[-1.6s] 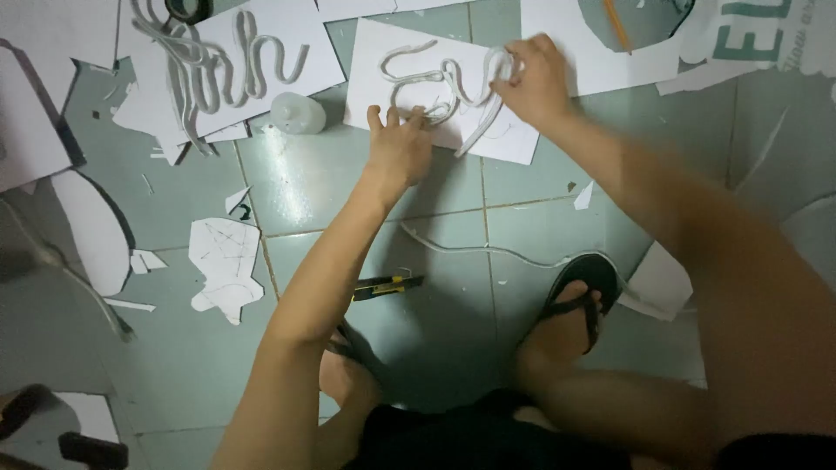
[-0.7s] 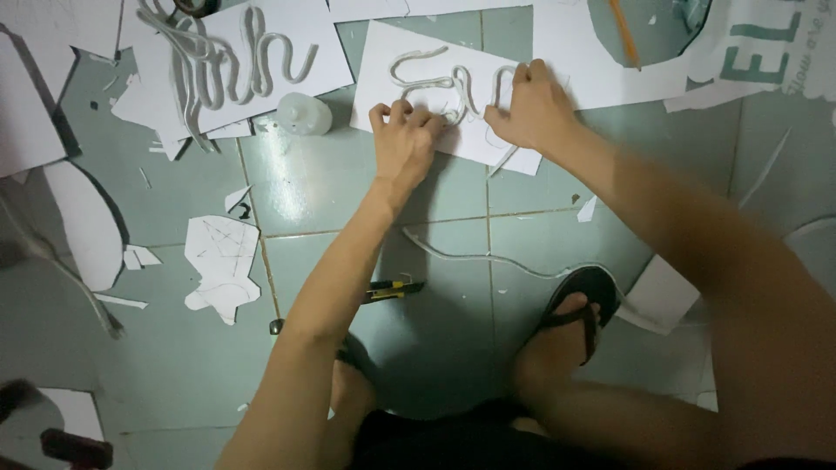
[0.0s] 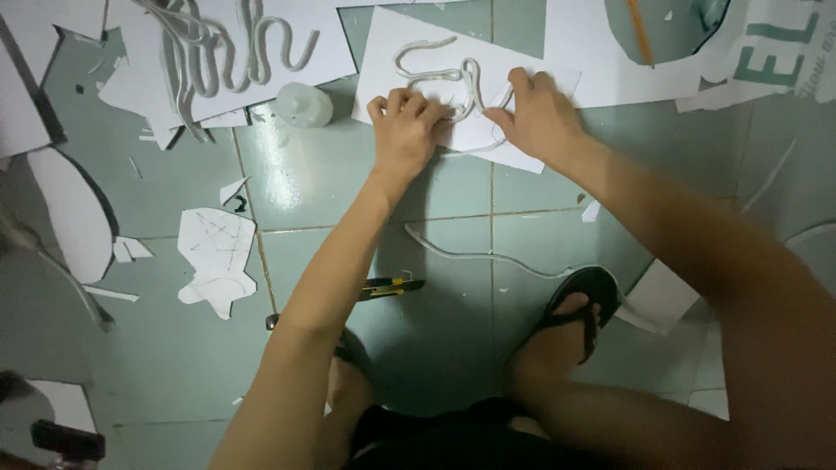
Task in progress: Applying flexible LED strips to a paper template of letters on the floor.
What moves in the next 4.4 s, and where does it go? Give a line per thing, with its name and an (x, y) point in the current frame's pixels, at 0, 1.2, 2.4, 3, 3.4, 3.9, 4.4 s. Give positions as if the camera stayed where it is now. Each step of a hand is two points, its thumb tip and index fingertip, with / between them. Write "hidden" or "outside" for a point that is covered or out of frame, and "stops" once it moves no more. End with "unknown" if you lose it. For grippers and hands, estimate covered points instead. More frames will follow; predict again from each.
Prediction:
white flexible LED strip bent into letters: (468, 86) (495, 96) (495, 88) (490, 91) (491, 89) (490, 91) (466, 102)
left hand: (445, 118)/(445, 107) (482, 110)/(476, 59) (488, 105)/(499, 78) (489, 108)/(504, 94) (477, 109)/(499, 96) (477, 118)/(490, 73) (435, 86)/(440, 57)
right hand: (493, 110)/(516, 79) (490, 116)/(512, 102) (516, 132)/(496, 116) (519, 158)/(501, 120) (526, 142)/(499, 136) (522, 129)/(498, 132) (534, 132)/(500, 140)

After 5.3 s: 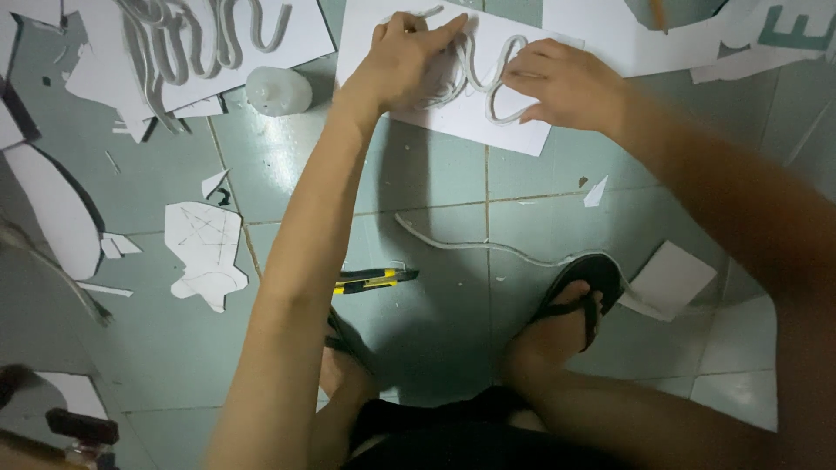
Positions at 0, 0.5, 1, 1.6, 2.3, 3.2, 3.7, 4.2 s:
white flexible LED strip bent into letters: (468, 68) (468, 70) (471, 65) (472, 64) (473, 56) (477, 66) (477, 67) (473, 49)
left hand: (428, 63)/(461, 24) (445, 76)/(460, 22) (466, 82)/(458, 21) (468, 81)/(463, 22) (464, 84)/(466, 35) (467, 89)/(470, 30) (468, 86)/(475, 30) (477, 74)/(482, 60)
right hand: (525, 115)/(505, 77) (524, 118)/(511, 84) (535, 125)/(518, 83) (476, 94)/(498, 59) (493, 78)/(502, 73) (525, 88)/(511, 85) (526, 65)/(537, 55) (519, 55)/(531, 62)

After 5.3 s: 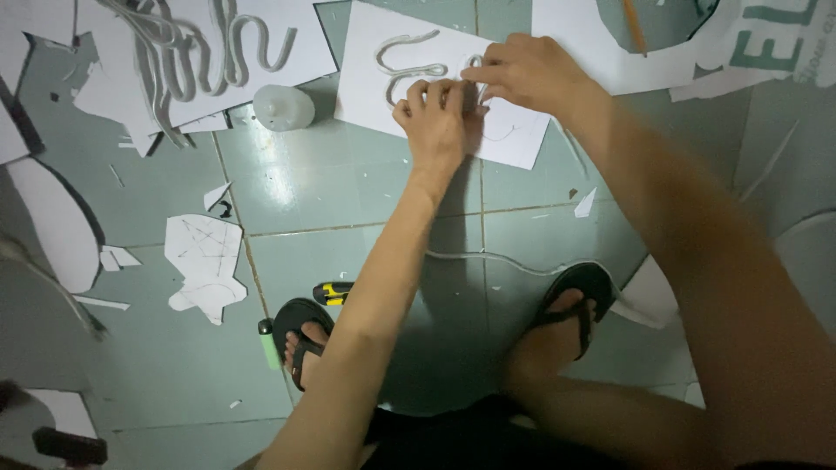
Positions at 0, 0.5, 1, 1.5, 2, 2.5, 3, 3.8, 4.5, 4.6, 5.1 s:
white flexible LED strip bent into letters: (444, 70) (461, 77) (471, 79) (467, 83) (462, 88) (459, 89) (456, 87) (459, 85) (456, 93) stops
left hand: (479, 107)/(463, 83) (468, 94)/(462, 92) (467, 95)/(463, 91) (477, 105)/(457, 92) (452, 125)/(456, 114) (466, 150)/(475, 140) (489, 142)/(484, 135) (488, 153)/(492, 131) (353, 80)/(386, 98) (312, 81)/(360, 99) (242, 122)/(300, 50)
right hand: (489, 89)/(468, 71) (481, 87)/(470, 61) (552, 86)/(516, 81) (511, 101)/(513, 97) (504, 109)/(495, 91) (497, 105)/(496, 85) (493, 105)/(489, 80) (514, 124)/(494, 76) (511, 127)/(487, 78) (509, 131)/(486, 79) (521, 125)/(488, 80)

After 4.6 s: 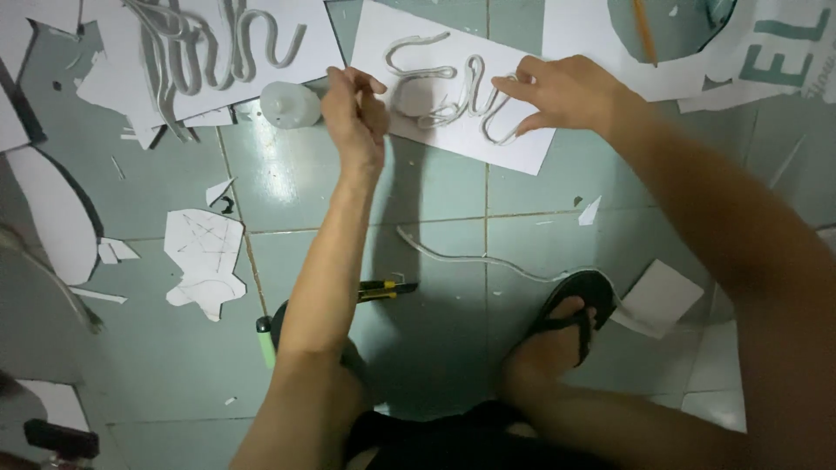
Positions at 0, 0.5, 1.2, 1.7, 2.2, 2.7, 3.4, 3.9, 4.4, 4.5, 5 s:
white flexible LED strip bent into letters: (468, 91) (473, 89) (475, 89) (474, 86) (480, 89) (483, 84) (471, 83) (466, 84) stops
white cutout with star sketch: (205, 260) (205, 260) (205, 260) (205, 260) (205, 260) (205, 250) (215, 236) stops
left hand: (328, 72)/(375, 93) (259, 110)/(320, 40) (167, 223)/(262, 61) (197, 194)/(163, 181) (221, 189)/(179, 167) (122, 226)/(130, 192) (487, 152)/(491, 123) (491, 141)/(490, 141) (486, 144)/(491, 138) (488, 151)/(495, 145) (507, 148)/(512, 130)
right hand: (519, 131)/(498, 78) (531, 125)/(500, 80) (532, 129)/(502, 79) (536, 124)/(506, 72) (542, 125)/(514, 76) (543, 117)/(514, 67) (542, 134)/(505, 73) (536, 139)/(501, 72) (543, 120)/(547, 112) (542, 122)/(547, 114) (535, 127)/(549, 117)

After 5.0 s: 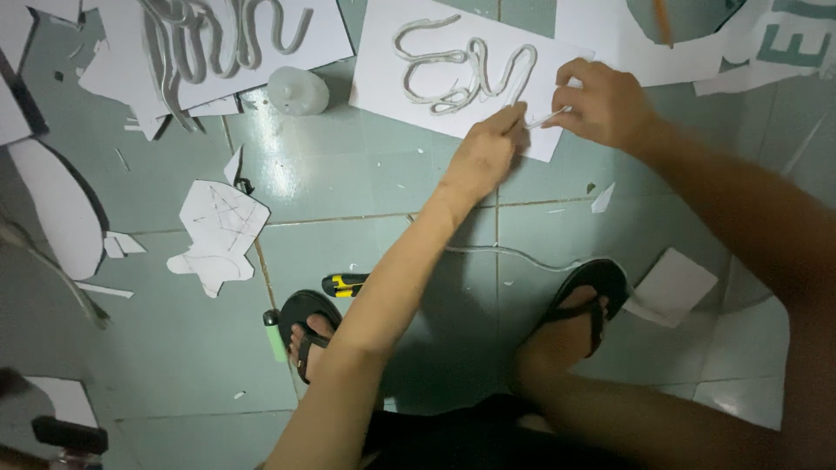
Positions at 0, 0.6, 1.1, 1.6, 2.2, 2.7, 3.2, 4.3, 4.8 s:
white flexible LED strip bent into letters: (473, 73) (474, 72) (483, 68) (487, 68) (488, 70) (487, 61) (492, 66) (500, 73) (503, 70)
white paper letter template: (466, 76) (466, 76) (466, 76) (466, 76) (466, 76) (466, 76) (466, 76) (477, 63) (473, 45)
left hand: (521, 140)/(525, 122) (510, 143)/(523, 132) (476, 82)/(482, 57) (469, 106)/(481, 49) (466, 105)/(480, 47) (487, 109)/(478, 83) (485, 88)/(486, 77) (491, 92)/(481, 90) (497, 84)/(487, 84)
right hand: (548, 118)/(563, 108) (550, 124)/(551, 111) (553, 117)/(542, 93) (542, 117)/(526, 76) (528, 135)/(526, 76) (488, 101)/(506, 76) (496, 94)/(527, 90) (522, 103)/(529, 108) (526, 129)/(520, 124)

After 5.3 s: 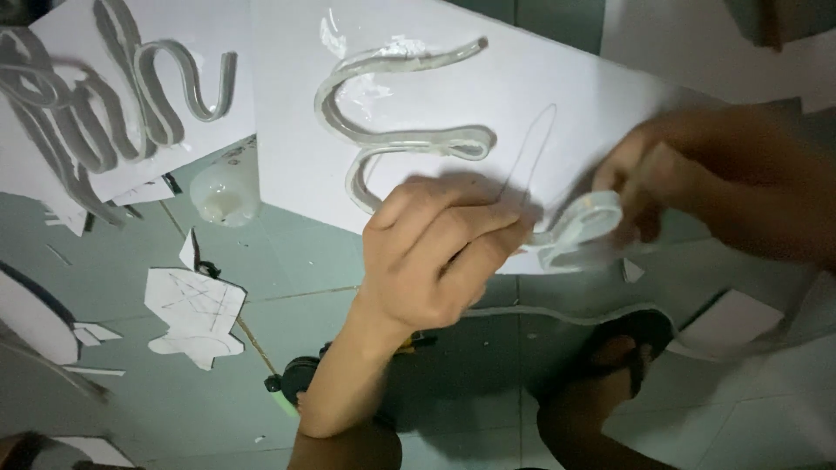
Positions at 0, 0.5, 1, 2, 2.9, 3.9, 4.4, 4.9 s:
white flexible LED strip bent into letters: (486, 146) (516, 176) (563, 184) (574, 186) (562, 207) (535, 207) (528, 214) (529, 224)
white paper letter template: (490, 137) (551, 191) (598, 170) (596, 163) (583, 175) (549, 173) (541, 188) (539, 199)
yellow and black utility knife: (413, 343) (413, 343) (413, 343) (375, 249) (512, 282) (502, 266) (500, 281) (495, 289)
left hand: (529, 225)/(526, 217) (555, 259)/(536, 264) (431, 332)/(433, 302) (334, 279)/(381, 264) (464, 317)/(489, 279) (449, 305)/(472, 266) (447, 311)/(475, 279) (428, 316)/(465, 289)
right hand: (638, 168)/(632, 225) (643, 248)/(627, 204) (626, 234)/(629, 187) (640, 221)/(637, 179) (616, 225)/(603, 197) (576, 235)/(576, 204) (579, 232)/(586, 218) (576, 239)/(587, 218)

